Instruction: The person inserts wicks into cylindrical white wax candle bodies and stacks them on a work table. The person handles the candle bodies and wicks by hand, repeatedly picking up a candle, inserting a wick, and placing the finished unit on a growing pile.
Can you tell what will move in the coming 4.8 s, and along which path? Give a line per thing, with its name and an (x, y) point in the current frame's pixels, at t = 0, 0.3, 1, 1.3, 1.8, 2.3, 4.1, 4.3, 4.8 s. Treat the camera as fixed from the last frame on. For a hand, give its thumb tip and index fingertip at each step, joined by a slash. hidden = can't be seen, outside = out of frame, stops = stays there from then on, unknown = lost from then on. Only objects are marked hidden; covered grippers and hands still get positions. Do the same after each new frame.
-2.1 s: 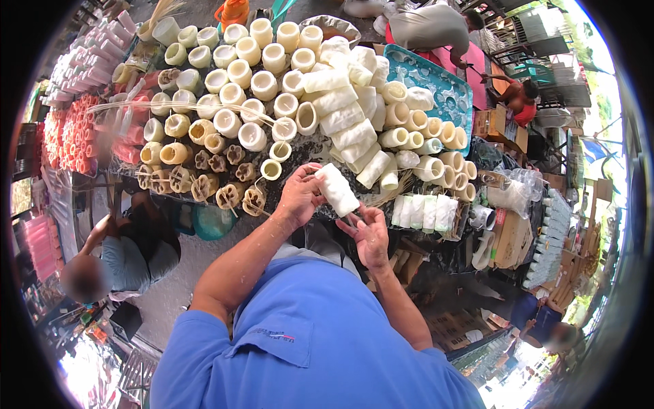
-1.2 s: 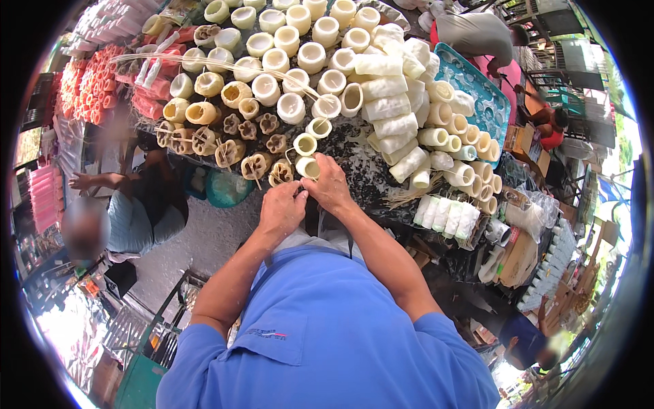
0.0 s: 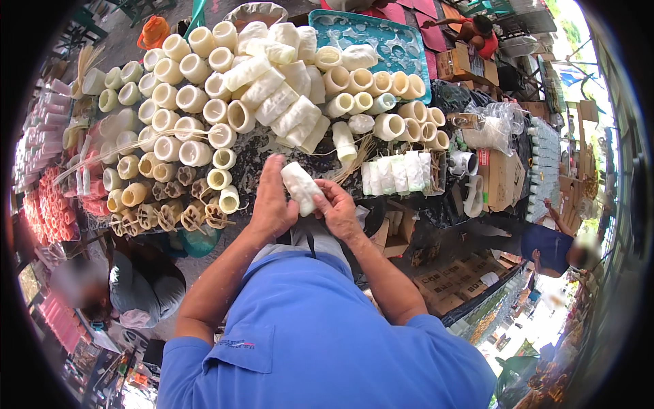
white cylindrical wax candle: (301, 188) (276, 179) (284, 193) (282, 193) (291, 188) (291, 189) (301, 191) (305, 187) (300, 183)
single thin wick: hidden hidden hidden (308, 163) (308, 191) hidden (313, 192) hidden hidden
left hand: (287, 194)/(288, 162) (292, 185)/(283, 170) (300, 197)/(290, 194) (302, 199)/(286, 183) (304, 193)/(297, 180) (302, 193)/(296, 178) (305, 207)/(297, 180) (309, 202)/(304, 174) (305, 187)/(299, 177)
right hand: (315, 194)/(313, 182) (309, 187)/(308, 172) (324, 161)/(320, 155) (323, 161)/(320, 161) (315, 188)/(314, 186) (305, 189)/(306, 188) (310, 193)/(309, 194) (311, 190)/(312, 189) (320, 174)/(318, 162)

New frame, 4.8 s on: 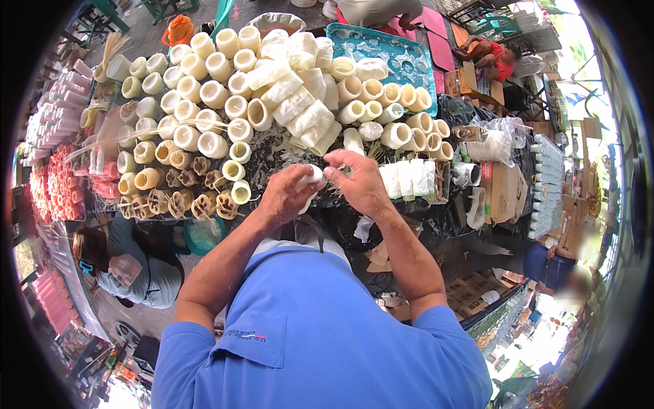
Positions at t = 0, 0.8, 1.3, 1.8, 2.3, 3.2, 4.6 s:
white cylindrical wax candle: (311, 180) (299, 156) (297, 169) (296, 172) (319, 167) (321, 176) (264, 147)
left hand: (315, 183)/(311, 173) (287, 140)/(304, 139) (289, 158)/(303, 156) (289, 163)/(301, 160) (301, 155)/(312, 156) (301, 164)/(302, 164) (231, 154)/(223, 157)
right hand: (331, 169)/(330, 159) (306, 155)/(305, 152) (301, 169)/(303, 165) (300, 176)/(302, 165) (319, 176)/(319, 164) (333, 214)/(343, 185) (268, 158)/(268, 144)

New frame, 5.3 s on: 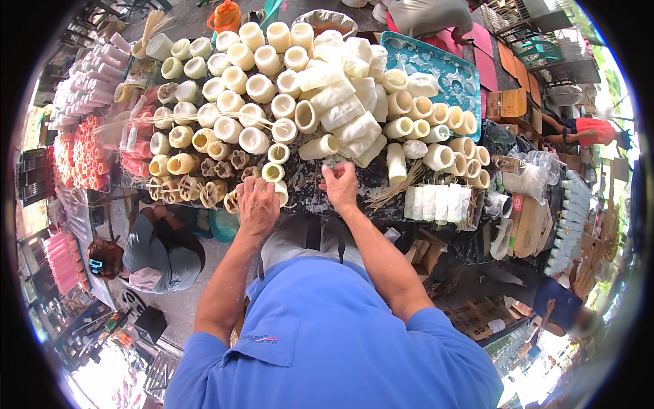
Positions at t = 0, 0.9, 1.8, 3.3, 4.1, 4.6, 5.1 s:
white cylindrical wax candle: (319, 147) (304, 154) (319, 150) stops
white cylindrical wax candle: (396, 163) (396, 163) (386, 172) (350, 214) (333, 200) (334, 173) (334, 173)
single thin wick: hidden hidden hidden (383, 177) (382, 177) (362, 175) (326, 196)
left hand: (277, 198)/(273, 185) (276, 195)/(271, 188) (348, 199)/(344, 191) (352, 233)/(351, 214) (338, 214)/(332, 192) (361, 189)/(358, 178) (337, 177)/(338, 176)
right hand: (321, 169)/(332, 164) (305, 165)/(305, 158) (392, 196)/(391, 186) (376, 182)/(374, 182) (427, 159)/(425, 159) (373, 173)/(375, 171) (379, 191)/(388, 186)

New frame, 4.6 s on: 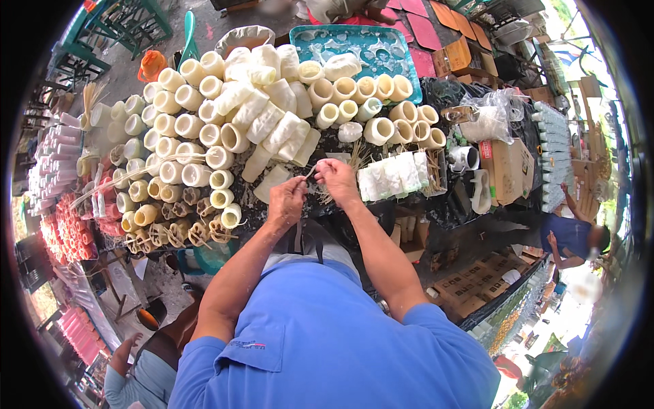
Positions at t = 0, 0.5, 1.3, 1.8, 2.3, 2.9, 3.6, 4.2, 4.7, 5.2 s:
bundle of wicks: (357, 158) (357, 158) (357, 158) (357, 158) (355, 161) (335, 175) (328, 182) (312, 197) (326, 190) (343, 179)
single thin wick: (310, 174) (280, 205) (290, 205) (292, 213) (298, 190) hidden hidden hidden hidden hidden
blue-handled scissors: hidden (325, 175) (311, 211) (341, 190) (354, 207) (340, 200) hidden hidden hidden hidden
left hand: (307, 188)/(304, 178) (281, 184)/(282, 183) (302, 185)/(303, 182) (303, 189)/(306, 185) (348, 183)/(338, 172) (324, 179)/(322, 180) (318, 194)/(315, 197) (310, 176)/(318, 179) (309, 172)/(314, 170) (297, 177)/(307, 175)
right hand: (317, 169)/(319, 166) (330, 184)/(338, 176) (305, 230)/(305, 221) (331, 201)/(341, 198) (343, 213)/(349, 217) (332, 206)/(346, 202) (321, 178)/(317, 184) (303, 195)/(304, 200) (319, 187)/(318, 192) (298, 191)/(296, 186)

